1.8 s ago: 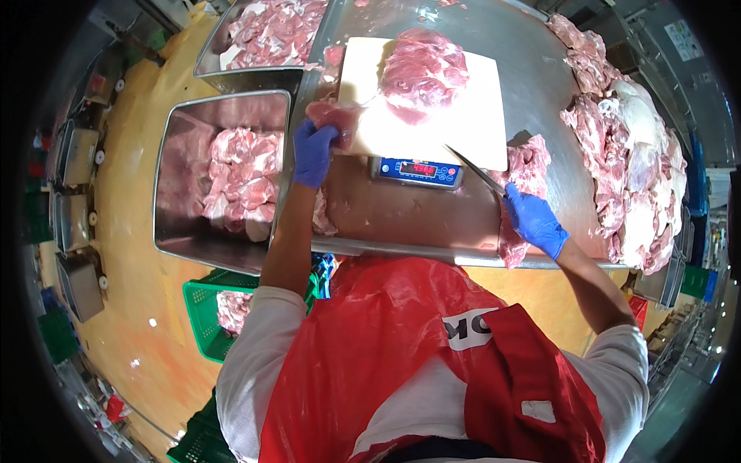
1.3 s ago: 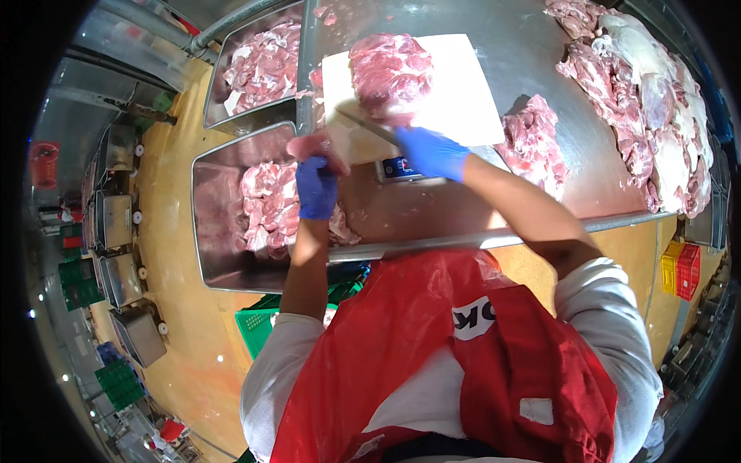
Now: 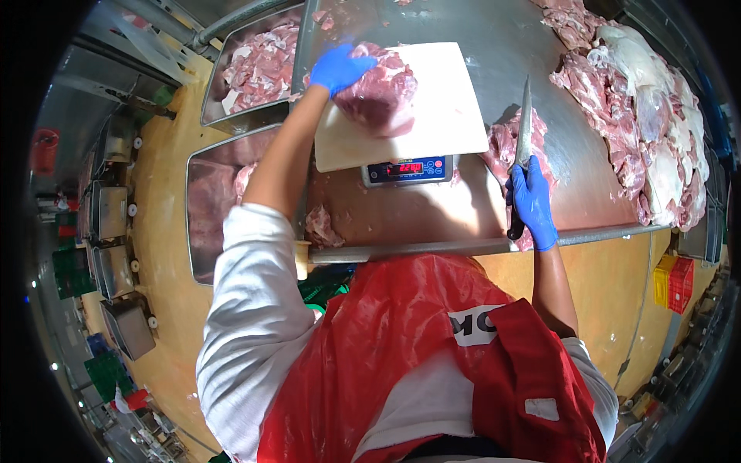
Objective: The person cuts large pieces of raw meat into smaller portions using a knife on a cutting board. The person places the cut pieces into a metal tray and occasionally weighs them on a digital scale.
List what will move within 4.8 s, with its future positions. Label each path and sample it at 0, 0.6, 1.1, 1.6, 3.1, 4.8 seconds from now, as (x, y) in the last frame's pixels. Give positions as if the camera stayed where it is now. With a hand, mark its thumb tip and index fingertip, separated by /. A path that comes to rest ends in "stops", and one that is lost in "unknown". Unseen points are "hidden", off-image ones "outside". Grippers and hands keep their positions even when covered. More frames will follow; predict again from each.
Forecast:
black-handled butcher knife: (521, 159) (415, 81) (446, 114) (442, 125) (416, 74) (392, 167)
left hand: (372, 65)/(350, 46) (377, 89)/(359, 75) (389, 97)/(365, 76) (394, 104)/(367, 84) (370, 84)/(360, 62) (265, 295)/(266, 291)
right hand: (512, 165)/(514, 170) (400, 84)/(411, 95) (431, 121)/(438, 119) (414, 113)/(432, 120) (405, 67)/(411, 72) (378, 145)/(367, 153)

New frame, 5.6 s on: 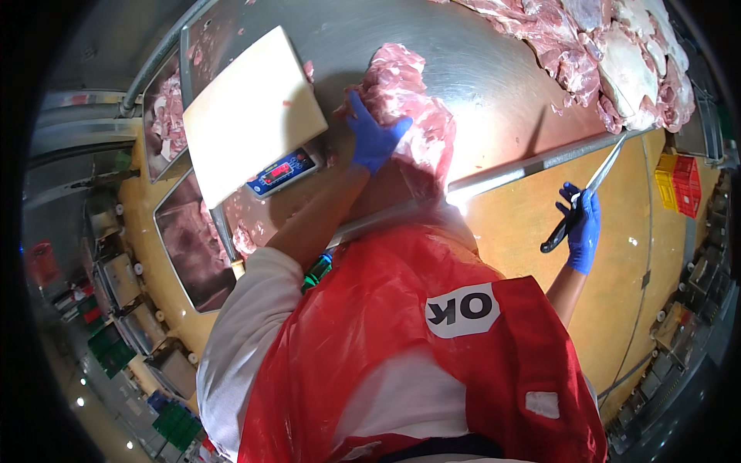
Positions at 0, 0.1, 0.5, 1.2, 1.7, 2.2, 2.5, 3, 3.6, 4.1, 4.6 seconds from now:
black-handled butcher knife: (587, 194) (584, 199) (535, 135) (452, 91) (463, 107) (478, 121) (424, 88) (525, 157) (431, 129) (449, 138) (460, 119)
large piece of raw meat: (408, 119) (413, 114) (444, 75) (455, 74) (456, 74) (467, 75) (474, 80) stops
thick raw meat cut with fatty flap: hidden hidden hidden hidden hidden hidden hidden (422, 128) (383, 114) (401, 109) (375, 108)
left hand: (410, 123)/(359, 89) (416, 110)/(367, 71) (425, 93)/(395, 68) (419, 117)/(405, 81) (414, 110)/(407, 88) (407, 119)/(406, 107) (402, 124)/(408, 114) (402, 132)/(402, 120) (406, 112)/(365, 88) (401, 111)/(389, 90) (344, 127)/(350, 107)
right hand: (589, 191)/(576, 185) (587, 192)/(575, 189) (532, 143)/(533, 148) (462, 106)/(465, 99) (475, 119)/(473, 113) (497, 136)/(497, 137) (432, 108)/(438, 100) (539, 167)/(539, 167) (442, 151)/(442, 141) (456, 157)/(461, 154) (457, 130)/(453, 117)

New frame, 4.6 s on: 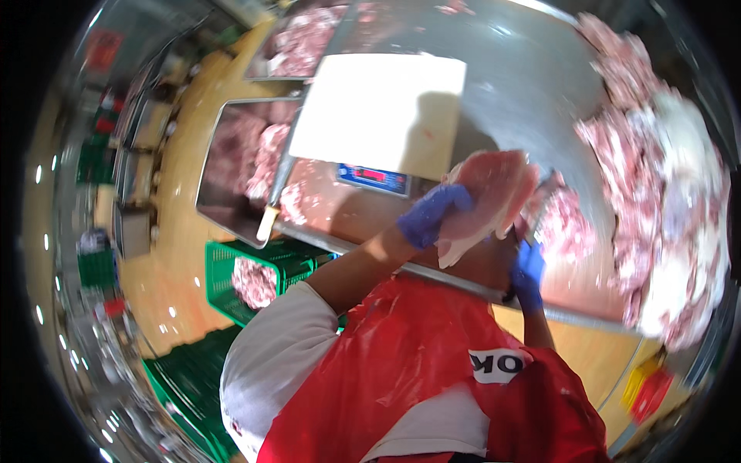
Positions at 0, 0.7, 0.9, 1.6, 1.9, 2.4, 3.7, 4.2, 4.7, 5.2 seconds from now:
black-handled butcher knife: (529, 240) (582, 227) (571, 230) (395, 133) (471, 193) (556, 182) (389, 136) (458, 159) (483, 196) (424, 161)
large piece of raw meat: (560, 221) (547, 220) (540, 223) (372, 108) (400, 109) stops
thin raw meat strip: hidden hidden hidden hidden hidden hidden (346, 141) (296, 161) hidden hidden
left hand: (455, 196)/(468, 183) (522, 214)/(514, 194) (536, 221)/(535, 196) (358, 73)/(365, 71) (308, 56)/(311, 45) (273, 123)/(266, 109) (351, 148)/(339, 142) (288, 171)/(289, 164) (325, 63)/(327, 59) (354, 159)/(338, 143)
right hand: (521, 246)/(525, 234) (593, 227)/(588, 222) (579, 231)/(575, 223) (396, 128)/(389, 132) (481, 171)/(473, 175) (551, 185)/(547, 186) (400, 143)/(400, 134) (475, 173)/(477, 164) (477, 208)/(480, 214) (425, 185)/(432, 180)

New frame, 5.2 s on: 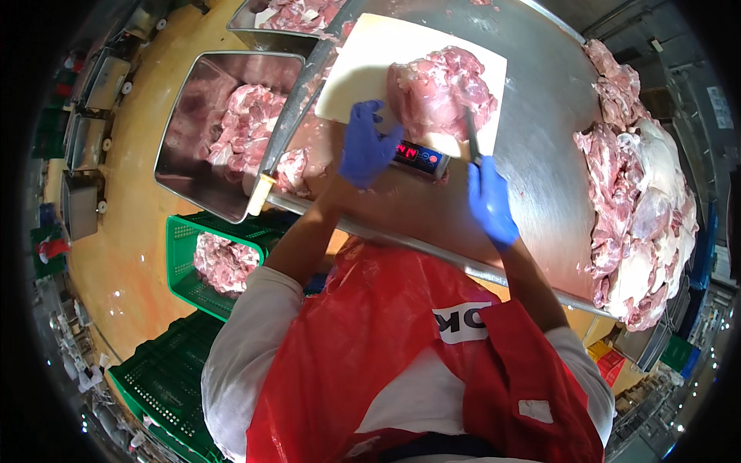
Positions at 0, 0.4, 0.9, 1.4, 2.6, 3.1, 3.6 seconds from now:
black-handled butcher knife: (474, 145) (416, 108) (511, 166) (404, 122) (454, 73) (418, 154) (406, 96)
left hand: (400, 127)/(384, 106) (423, 138)/(410, 129) (405, 128)/(397, 110) (395, 140)/(392, 129) (381, 109)/(379, 97) (373, 103)/(368, 106) (384, 104)/(377, 100)
right hand: (473, 167)/(477, 164) (432, 129)/(437, 120) (527, 191)/(529, 175) (421, 140)/(424, 137) (447, 93)/(456, 98) (430, 183)/(433, 176) (411, 130)/(420, 117)

